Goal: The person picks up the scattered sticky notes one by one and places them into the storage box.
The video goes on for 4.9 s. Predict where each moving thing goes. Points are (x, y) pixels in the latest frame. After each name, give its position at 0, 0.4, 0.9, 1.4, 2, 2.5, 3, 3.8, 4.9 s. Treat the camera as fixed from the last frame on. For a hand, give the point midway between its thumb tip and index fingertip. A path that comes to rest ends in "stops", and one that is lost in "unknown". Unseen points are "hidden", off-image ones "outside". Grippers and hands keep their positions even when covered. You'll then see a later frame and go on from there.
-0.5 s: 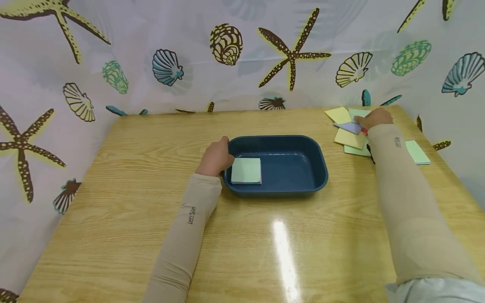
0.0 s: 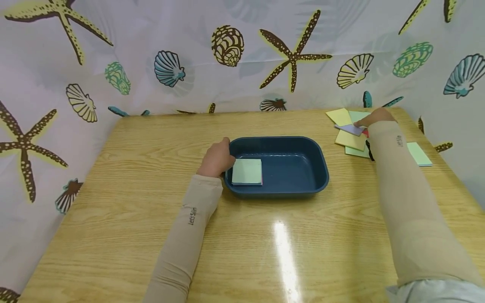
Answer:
light green sticky note pad: (360, 117) (359, 116) (366, 107) (332, 96) (263, 148) (249, 165) (248, 168) (247, 169) (244, 171)
right hand: (360, 124) (360, 123) (365, 117) (335, 101) (274, 145) (255, 162) (256, 165) (255, 165) (251, 171)

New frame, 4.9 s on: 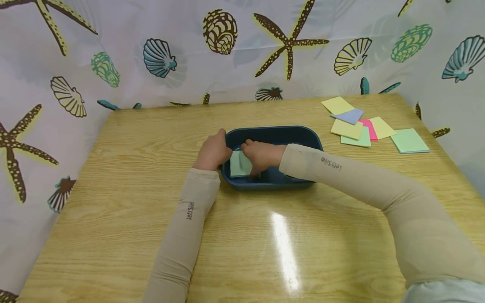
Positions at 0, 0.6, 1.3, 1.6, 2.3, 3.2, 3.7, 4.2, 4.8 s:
yellow sticky note pad: (337, 105) (337, 105) (337, 105) (334, 103) (335, 106) (312, 89) (267, 124) (249, 158) (243, 165)
right hand: (248, 163) (267, 133) (334, 100) (331, 107) (333, 115) (310, 96) (269, 128) (254, 160) (247, 165)

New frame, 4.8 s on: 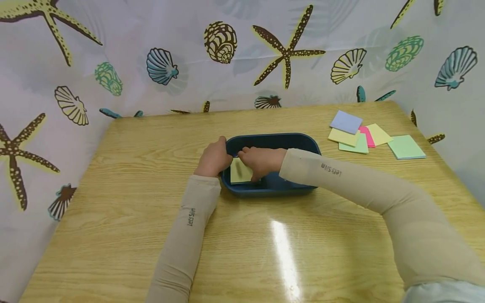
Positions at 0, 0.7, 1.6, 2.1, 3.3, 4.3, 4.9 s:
lavender blue sticky note pad: (346, 122) (346, 122) (346, 122) (344, 120) (346, 118) (307, 112) (272, 140)
right hand: (246, 170) (251, 160) (333, 111) (336, 123) (339, 121) (299, 116) (266, 142)

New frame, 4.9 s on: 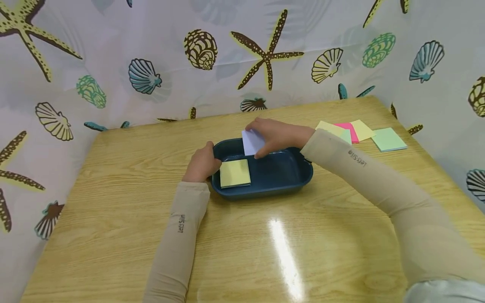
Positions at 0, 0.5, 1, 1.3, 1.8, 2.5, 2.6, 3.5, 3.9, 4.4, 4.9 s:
lavender blue sticky note pad: (255, 141) (254, 155) (264, 166) (263, 170) stops
yellow sticky note pad: (330, 129) (330, 129) (330, 129) (330, 129) (330, 129) (330, 129) (330, 129) (324, 132) (320, 128) (310, 121) (283, 133)
right hand: (252, 144) (252, 156) (259, 165) (256, 168) (254, 171) (274, 128) (293, 117) (320, 133) (317, 129) (307, 124) (279, 136)

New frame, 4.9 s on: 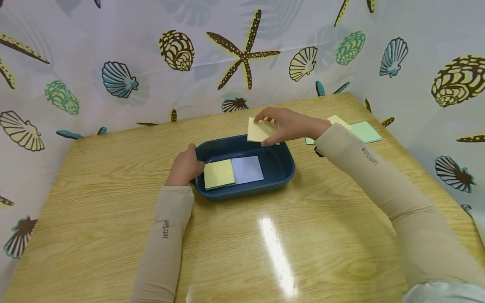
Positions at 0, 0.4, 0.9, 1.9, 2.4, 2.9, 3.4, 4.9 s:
yellow sticky note pad: (262, 131) (249, 154) (247, 167) (245, 170) (246, 170) (249, 172) stops
right hand: (260, 134) (247, 153) (245, 166) (242, 171) (242, 171) (244, 138) (296, 121) (308, 137)

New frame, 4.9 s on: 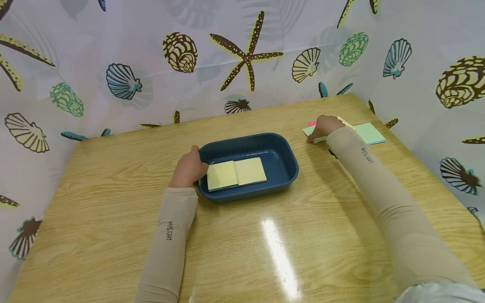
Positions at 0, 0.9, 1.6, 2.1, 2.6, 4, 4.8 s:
light green sticky note pad: (314, 133) (311, 128) (281, 122) (258, 144) (252, 165) (250, 172) (252, 171)
right hand: (311, 138) (310, 134) (283, 125) (261, 149) (253, 165) (250, 171) (257, 131)

